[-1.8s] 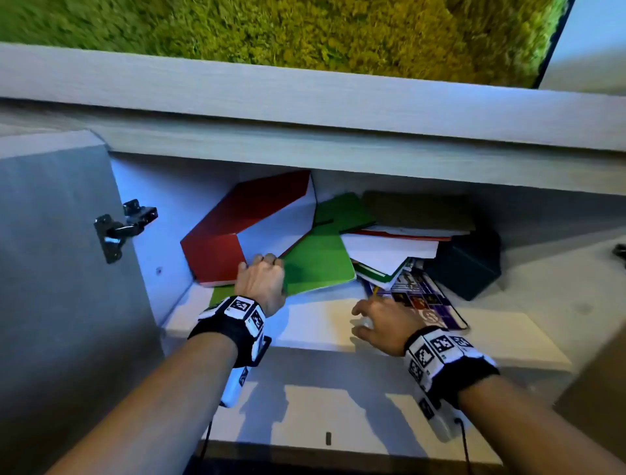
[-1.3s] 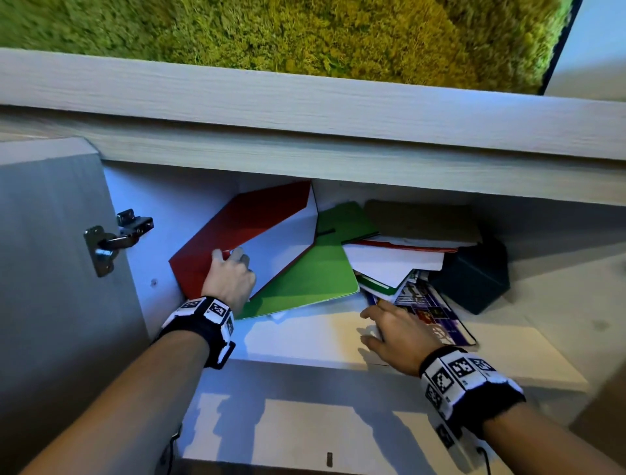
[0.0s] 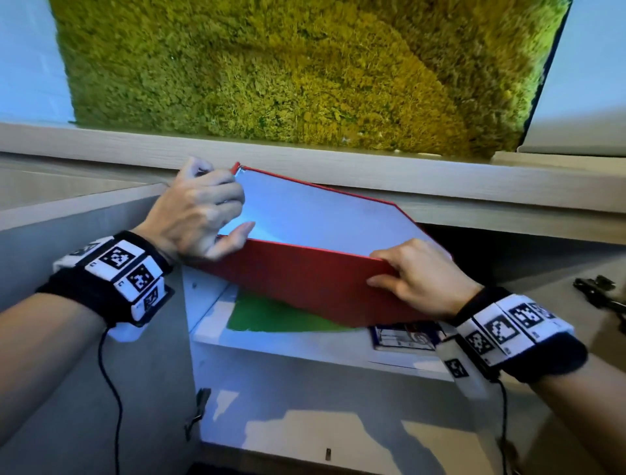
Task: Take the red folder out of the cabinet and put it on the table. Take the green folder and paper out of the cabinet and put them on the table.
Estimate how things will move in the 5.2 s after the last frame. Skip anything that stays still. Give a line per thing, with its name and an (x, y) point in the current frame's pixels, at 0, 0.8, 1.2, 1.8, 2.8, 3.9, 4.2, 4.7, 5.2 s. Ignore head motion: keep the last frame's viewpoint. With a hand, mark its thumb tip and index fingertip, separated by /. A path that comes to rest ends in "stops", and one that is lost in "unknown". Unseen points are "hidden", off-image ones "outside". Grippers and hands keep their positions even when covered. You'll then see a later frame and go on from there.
red file holder: (323, 255) (403, 51) (417, 34) (443, 71) (415, 111) stops
green folder with black spine: (274, 315) (274, 315) (274, 315) (274, 315) (274, 315) (293, 294) (287, 287) (289, 287) (292, 283)
left hand: (254, 213)/(225, 216) outside outside (338, 58)/(287, 51) (406, 132)/(406, 126) (299, 321)/(290, 300) (288, 309)/(285, 292) (292, 311)/(291, 285) (288, 318)/(290, 291)
right hand: (365, 282)/(378, 276) outside outside (468, 147)/(483, 100) (430, 145)/(421, 145) (343, 318)/(344, 304) (360, 297)/(358, 275) (403, 277)/(395, 257) (408, 259)/(408, 256)

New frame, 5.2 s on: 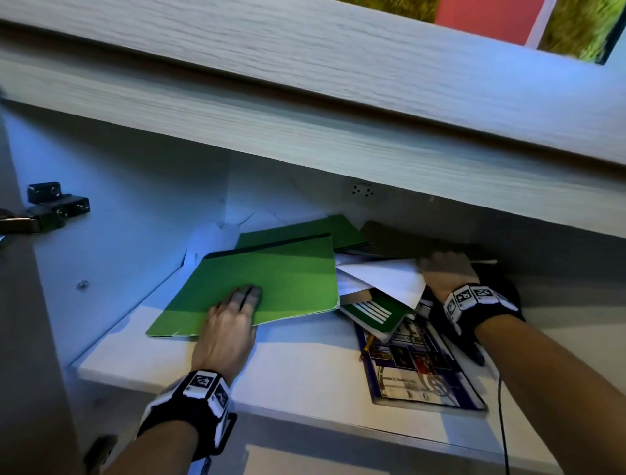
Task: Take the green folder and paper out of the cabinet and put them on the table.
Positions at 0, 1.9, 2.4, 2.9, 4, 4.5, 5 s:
green folder with black spine: (256, 286) (271, 299) (272, 300) (269, 302) (312, 334) (312, 334) (273, 334)
brown folder bundled with papers: (416, 260) hidden hidden (384, 237) (381, 214) (294, 283) (269, 281)
left hand: (245, 338)/(253, 298) (247, 353)/(264, 323) (248, 346)/(265, 320) (258, 344)/(265, 318) (349, 237)/(337, 247) (188, 282)/(181, 286) (218, 275)/(183, 274)

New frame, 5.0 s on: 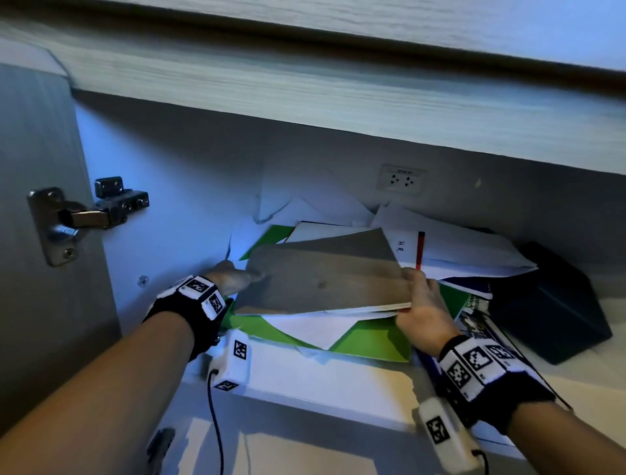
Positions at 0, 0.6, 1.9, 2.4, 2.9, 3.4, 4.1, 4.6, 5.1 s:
green folder with black spine: (337, 328) (333, 310) hidden hidden hidden hidden hidden outside hidden
brown folder bundled with papers: (323, 274) (325, 278) outside hidden hidden hidden outside hidden hidden
left hand: (264, 271)/(228, 270) (250, 297)/(235, 291) (293, 173)/(339, 142) unknown
right hand: (405, 321)/(402, 272) (425, 326)/(398, 279) outside unknown

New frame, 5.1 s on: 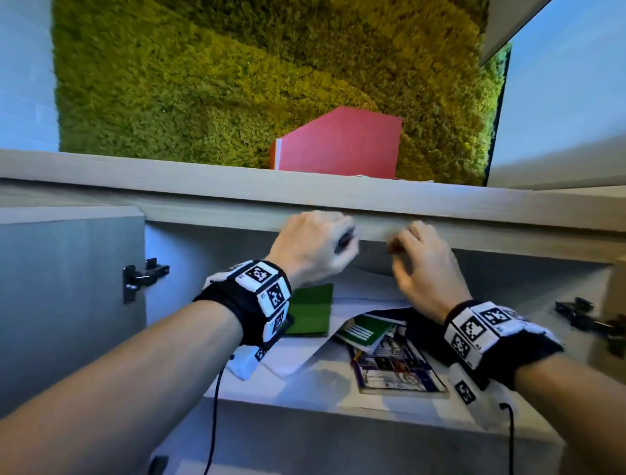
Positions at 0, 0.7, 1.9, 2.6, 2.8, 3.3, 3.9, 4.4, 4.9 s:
green folder with dark spine: (305, 310) (279, 311) (274, 311) (311, 334) (296, 344) (304, 330) (317, 341) (355, 361) (356, 358)
stack of white papers: (347, 306) (347, 306) (344, 308) (371, 345) (360, 351) (363, 343) (365, 347) (395, 366) (352, 363)
left hand: (356, 239)/(342, 245) (319, 365)/(292, 322) (312, 380)/(285, 319) (279, 381)/(306, 343) (266, 372)/(294, 343) (243, 380)/(254, 341) (253, 371)/(256, 372) (292, 338)/(303, 331) (337, 464)/(336, 386)
right hand: (396, 261)/(392, 253) (374, 337)/(371, 309) (343, 312)/(338, 306) (362, 371)/(346, 342) (343, 381)/(332, 330) (345, 374)/(333, 351) (352, 367)/(345, 361) (368, 397)/(370, 392) (402, 442)/(380, 384)

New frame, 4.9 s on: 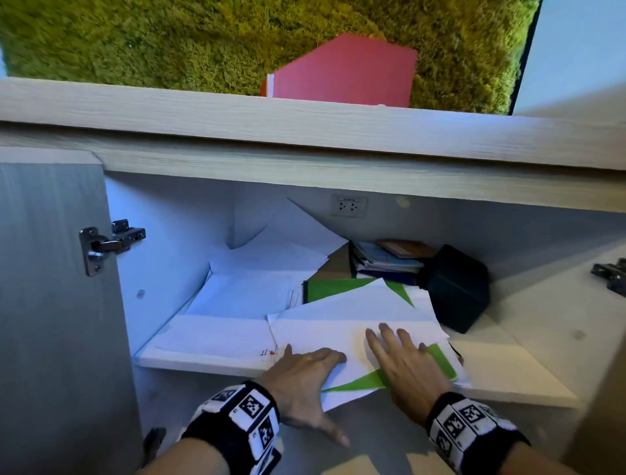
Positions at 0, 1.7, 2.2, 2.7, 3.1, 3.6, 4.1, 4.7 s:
green folder with dark spine: (367, 328) hidden outside outside outside hidden hidden hidden
stack of white papers: (362, 333) (417, 244) outside outside outside (368, 0) (358, 69) (342, 85)
left hand: (349, 443)/(344, 357) (315, 225)/(299, 235) unknown
right hand: (416, 413)/(390, 352) (556, 273)/(547, 281) outside outside outside outside (413, 84)/(425, 69) (403, 106)/(419, 103)

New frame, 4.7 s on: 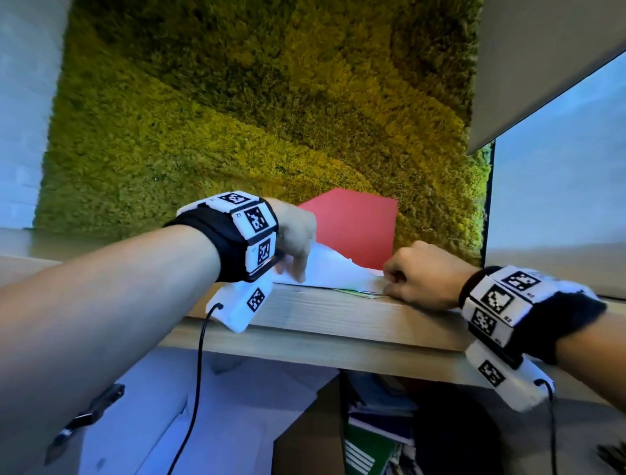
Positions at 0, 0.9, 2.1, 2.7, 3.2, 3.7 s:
stack of white papers: (333, 271) (366, 297) hidden hidden hidden hidden
loose white sheets: (240, 416) (240, 416) (234, 442) (234, 440) (245, 427) (286, 467)
left hand: (301, 281)/(291, 267) (304, 310)/(305, 300) outside/(197, 459) outside/(204, 440) (220, 453)/(179, 429) (232, 416)/(202, 447)
right hand: (386, 287)/(401, 288) (400, 350)/(397, 326) (313, 431)/(333, 439) (245, 432)/(257, 434) (279, 426)/(285, 417) (322, 469)/(321, 449)

